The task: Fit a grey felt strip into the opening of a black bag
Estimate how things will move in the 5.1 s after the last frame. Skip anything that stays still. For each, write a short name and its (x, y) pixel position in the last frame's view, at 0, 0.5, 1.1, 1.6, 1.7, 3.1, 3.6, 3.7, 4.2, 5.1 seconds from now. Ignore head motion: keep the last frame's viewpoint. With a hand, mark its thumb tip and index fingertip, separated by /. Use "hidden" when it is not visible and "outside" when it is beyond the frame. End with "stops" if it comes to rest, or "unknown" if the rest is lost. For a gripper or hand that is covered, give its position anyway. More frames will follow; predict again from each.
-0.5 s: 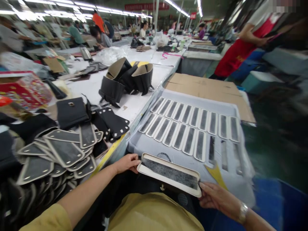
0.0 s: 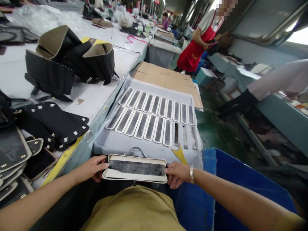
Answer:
black bag with grey felt strip: (136, 172) (137, 172) (137, 176) (140, 176) (139, 176) (135, 176) (133, 177) (137, 176) (137, 179) (134, 178)
left hand: (111, 165)/(108, 166) (110, 164)/(103, 166) (135, 164)/(139, 155) (153, 165)/(153, 170) (154, 165)/(155, 170) (134, 162)/(138, 162) (137, 165)/(140, 166) (137, 165)/(140, 167) (133, 167)/(140, 165) (129, 169)/(139, 161)
right hand: (163, 169)/(169, 177) (161, 168)/(168, 176) (165, 165)/(164, 162) (164, 164)/(163, 166) (164, 165)/(164, 167) (148, 163)/(146, 164) (149, 168)/(149, 167) (149, 169)/(149, 166) (152, 169)/(145, 161) (147, 168)/(144, 161)

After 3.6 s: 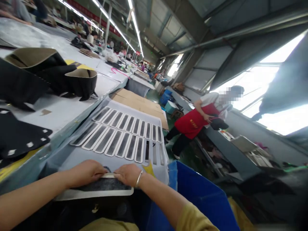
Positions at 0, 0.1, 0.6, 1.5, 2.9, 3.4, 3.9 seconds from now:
left hand: (104, 174)/(107, 177) (104, 175)/(107, 178) (100, 176)/(107, 175) (95, 179)/(107, 171) (79, 173)/(87, 170) (84, 170)/(84, 171) (80, 172)/(88, 171)
right hand: (116, 177)/(117, 177) (116, 177)/(117, 176) (119, 176)/(114, 171) (114, 176)/(112, 171) (99, 171)/(94, 174) stops

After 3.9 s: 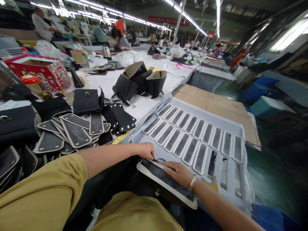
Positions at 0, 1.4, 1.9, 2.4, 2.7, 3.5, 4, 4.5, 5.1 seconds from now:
left hand: (150, 159)/(155, 160) (168, 168)/(168, 169) (180, 177)/(180, 177) (181, 178)/(182, 178) (158, 161)/(160, 160) (170, 183)/(174, 180) (181, 198)/(180, 199) (181, 196)/(180, 198) (178, 193)/(178, 193)
right hand: (165, 165)/(160, 165) (175, 172)/(171, 169) (189, 182)/(183, 177) (188, 182)/(182, 177) (178, 173)/(175, 172) (191, 185)/(188, 180) (194, 204)/(191, 205) (195, 204)/(191, 207) (193, 202)/(193, 206)

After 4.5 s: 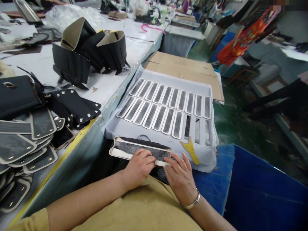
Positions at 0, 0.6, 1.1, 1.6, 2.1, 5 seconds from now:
black bag with grey felt strip: (141, 154) (140, 154) (141, 155) (141, 157) (139, 156) (132, 156)
left hand: (155, 165)/(155, 167) (153, 163)/(153, 164) (159, 163)/(155, 162) (139, 163)/(139, 163) (138, 165)/(140, 164) (121, 159)/(119, 160)
right hand: (168, 167)/(164, 171) (167, 166)/(167, 169) (165, 163)/(174, 150) (160, 164)/(163, 158) (152, 165)/(150, 167) (145, 176)/(138, 167)

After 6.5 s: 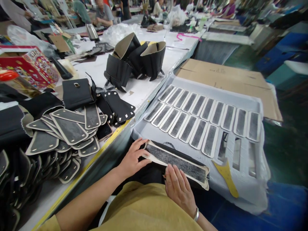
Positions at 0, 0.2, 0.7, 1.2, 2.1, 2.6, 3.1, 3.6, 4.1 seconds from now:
yellow plastic scraper: (226, 175) (226, 175) (226, 175) (226, 175) (226, 175) (226, 175) (231, 177) (227, 177) (236, 178)
left hand: (149, 159)/(150, 158) (145, 158)/(146, 158) (144, 157)/(144, 159) (142, 155)/(141, 156) (147, 158)/(143, 140) (151, 160)/(153, 144) (167, 166)/(173, 156) (197, 191)/(199, 165) (186, 189)/(188, 159)
right hand: (169, 180)/(165, 169) (166, 179)/(163, 168) (157, 174)/(155, 163) (150, 169)/(146, 158) (185, 191)/(180, 176) (216, 201)/(221, 188) (230, 184)/(231, 180) (226, 181)/(232, 182) (232, 179)/(232, 181)

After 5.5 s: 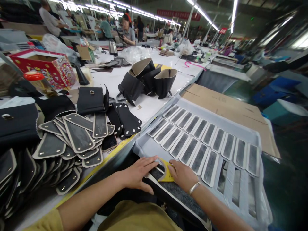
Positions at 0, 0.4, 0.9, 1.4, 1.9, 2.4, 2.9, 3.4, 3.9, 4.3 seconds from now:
yellow plastic scraper: (168, 173) (166, 168) (166, 169) (161, 166) (159, 162) (158, 159) (159, 161) (165, 173) (200, 175) (227, 225)
left hand: (154, 194)/(159, 162) (145, 159)/(155, 159) (142, 158)/(154, 162) (147, 163)/(153, 163) (147, 163)/(153, 161) (141, 152)/(154, 160) (142, 161)/(147, 166) (151, 162)/(156, 163) (155, 163)/(157, 165) (157, 166)/(159, 166)
right hand: (170, 165)/(170, 165) (163, 158)/(167, 162) (160, 158)/(164, 163) (155, 155)/(159, 160) (150, 154)/(155, 158) (147, 155)/(153, 156) (146, 159)/(152, 159) (154, 163)/(158, 166) (200, 164)/(197, 172) (229, 209)/(220, 220)

